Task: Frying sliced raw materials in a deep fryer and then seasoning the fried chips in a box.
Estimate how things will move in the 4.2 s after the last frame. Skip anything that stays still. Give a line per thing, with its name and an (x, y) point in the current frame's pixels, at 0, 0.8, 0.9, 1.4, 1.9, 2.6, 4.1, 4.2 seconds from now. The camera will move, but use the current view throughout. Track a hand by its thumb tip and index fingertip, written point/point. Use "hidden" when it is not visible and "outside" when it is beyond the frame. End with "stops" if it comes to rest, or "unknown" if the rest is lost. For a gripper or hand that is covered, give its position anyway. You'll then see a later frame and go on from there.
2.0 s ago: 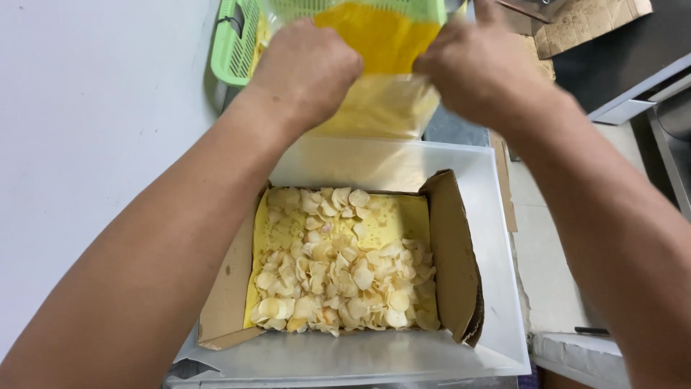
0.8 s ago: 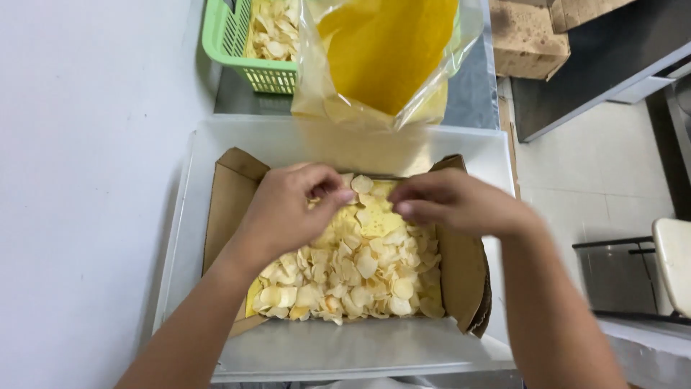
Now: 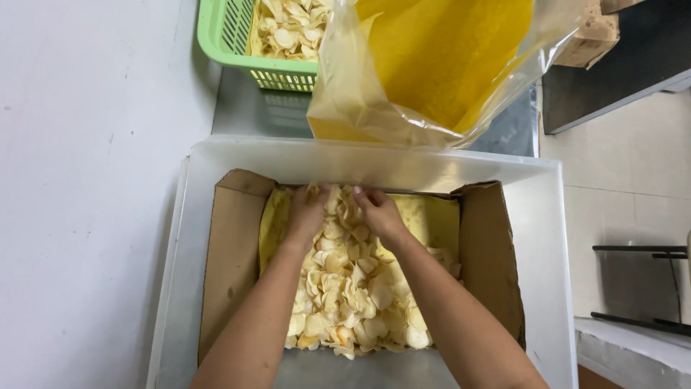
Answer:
clear plastic bag lined with yellow paper: (432, 70) (432, 70) (432, 70) (432, 70) (432, 70) (445, 39) (479, 157) (479, 157)
handful of fried chips: (341, 205) (352, 210) (361, 211) outside outside hidden hidden hidden
left hand: (330, 182)/(316, 184) (356, 201)/(329, 187) (370, 203)/(338, 183) outside outside (459, 125)/(464, 142) (333, 254)/(305, 245) (332, 251)/(302, 249)
right hand: (354, 188)/(360, 192) (356, 211)/(375, 188) (367, 216)/(389, 182) outside outside outside (413, 250)/(436, 237) (401, 260)/(422, 254)

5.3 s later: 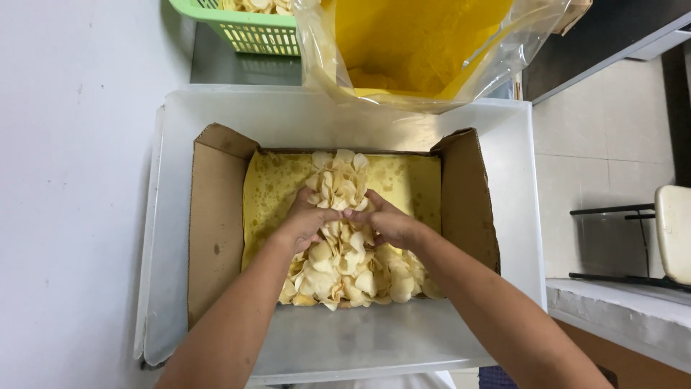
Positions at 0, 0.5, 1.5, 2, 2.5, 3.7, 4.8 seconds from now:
handful of fried chips: (340, 189) (363, 186) hidden hidden hidden hidden hidden
handful of fried chips: hidden hidden hidden hidden hidden (347, 263) (353, 223)
left hand: (342, 214)/(310, 188) (371, 214)/(342, 163) (402, 18)/outside (370, 151)/(389, 131) (272, 228)/(268, 188) (334, 222)/(306, 230) (348, 213)/(321, 199)
right hand: (349, 210)/(362, 193) (371, 216)/(389, 151) outside (514, 189)/(494, 171) (450, 220)/(438, 197) (372, 228)/(385, 237) (360, 237)/(374, 190)

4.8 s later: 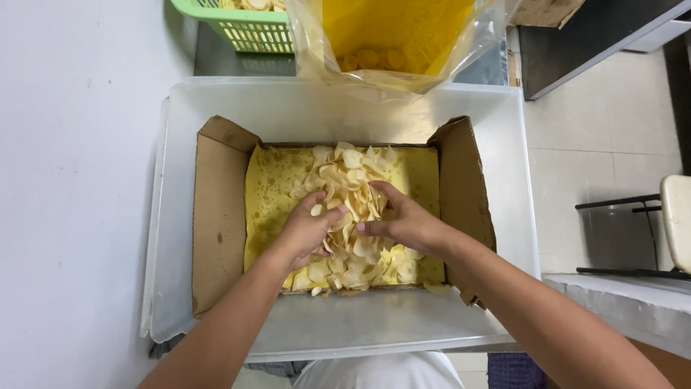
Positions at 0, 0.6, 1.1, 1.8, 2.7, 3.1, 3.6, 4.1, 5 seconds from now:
handful of fried chips: (352, 216) (414, 126) outside hidden hidden hidden hidden hidden hidden
handful of fried chips: hidden hidden hidden hidden hidden hidden (349, 171) (345, 193) outside
left hand: (347, 205)/(321, 194) (397, 148)/(367, 65) outside outside (262, 125)/(264, 122) (302, 162)/(283, 163) (338, 152)/(317, 150) (350, 195)/(334, 167) outside
right hand: (359, 228)/(372, 184) (442, 218)/(478, 46) outside outside outside (384, 180)/(383, 170) (366, 150)/(380, 153) (339, 179)/(347, 171) outside

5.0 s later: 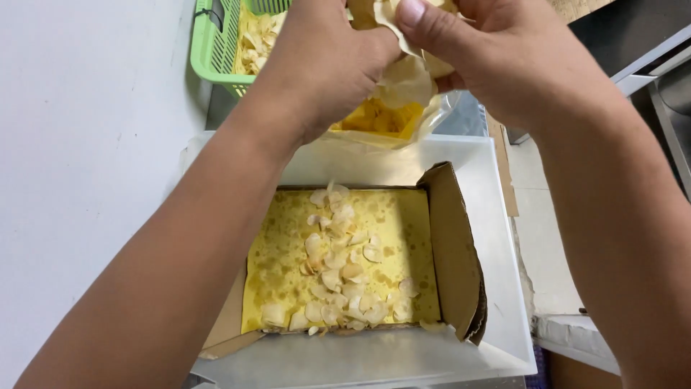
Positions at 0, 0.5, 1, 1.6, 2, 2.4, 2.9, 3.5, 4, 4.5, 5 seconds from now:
clear plastic bag lined with yellow paper: (389, 117) (389, 117) (390, 72) (378, 104) stops
handful of fried chips: (405, 43) (380, 45) hidden hidden hidden hidden hidden hidden hidden hidden hidden
handful of fried chips: hidden hidden hidden hidden hidden hidden (344, 297) (334, 294) (341, 267) (402, 135) hidden
left hand: (393, 46)/(395, 18) (339, 76)/(366, 49) (363, 42)/(352, 23) (293, 187)/(287, 183) (320, 212)/(311, 200) (308, 255)/(298, 251) (319, 272)/(290, 276) (326, 256)/(311, 268) (348, 247)/(339, 248) (413, 155)/(412, 121) (389, 47)/(378, 29)
right hand: (403, 16)/(391, 27) (426, 51)/(408, 51) (412, 31)/(396, 20) (354, 215)/(354, 200) (318, 263)/(322, 254) (391, 251)/(401, 250) (371, 286)/(388, 288) (334, 273)/(351, 267) (339, 277)/(346, 246) (396, 171)/(403, 109) (420, 53)/(407, 39)

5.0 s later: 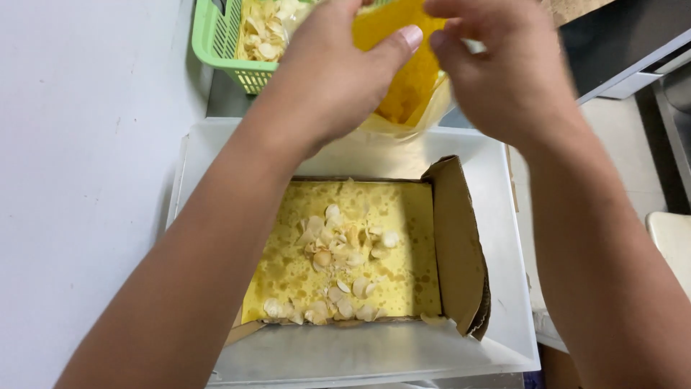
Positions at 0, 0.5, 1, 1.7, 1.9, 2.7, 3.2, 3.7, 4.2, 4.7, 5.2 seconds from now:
handful of fried chips: hidden (335, 235) (337, 223) (450, 97) (436, 33) hidden hidden hidden hidden hidden hidden
handful of fried chips: hidden hidden hidden hidden (336, 289) (336, 289) (336, 289) (338, 290) (338, 277) (346, 238) (436, 68)
left hand: (411, 27)/(396, 8) (307, 221)/(287, 210) (344, 249)/(339, 219) (420, 165)/(443, 51) (425, 83)/(422, 42) (295, 277)/(285, 274) (313, 280)/(294, 274) (332, 281)/(308, 280) (338, 269)/(325, 271) (348, 231)/(338, 222) (413, 31)/(402, 9)
right hand: (440, 36)/(426, 20) (384, 218)/(403, 208) (321, 230)/(336, 216) (420, 109)/(430, 44) (396, 24)/(418, 7) (348, 213)/(356, 195) (370, 285)/(370, 271) (346, 292)/(366, 280) (337, 316)/(342, 264) (354, 269)/(354, 221) (432, 87)/(461, 43)

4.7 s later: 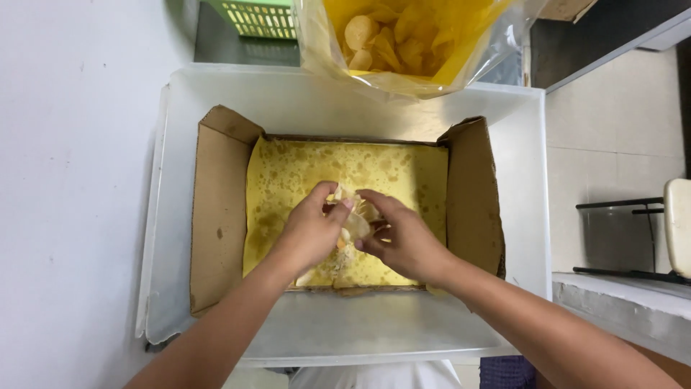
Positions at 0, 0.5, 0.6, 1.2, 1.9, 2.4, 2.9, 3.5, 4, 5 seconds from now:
handful of fried chips: (352, 218) outside (460, 4) hidden hidden hidden hidden hidden hidden hidden
few leftover chip pieces: hidden (292, 279) (292, 279) (292, 279) (306, 224) (317, 185) (328, 198) (338, 213) hidden hidden
left hand: (353, 204)/(342, 191) outside outside (285, 242)/(279, 236) (306, 266)/(305, 259) (310, 199)/(313, 170) (319, 210)/(333, 190) (326, 221)/(332, 220) outside (208, 280)/(157, 255)
right hand: (358, 243)/(359, 190) (477, 28)/outside (468, 8)/outside (361, 179)/(357, 153) (400, 239)/(401, 236) (428, 290)/(432, 288) (431, 290)/(425, 277) (429, 260)/(424, 259) outside (558, 268)/(508, 262)

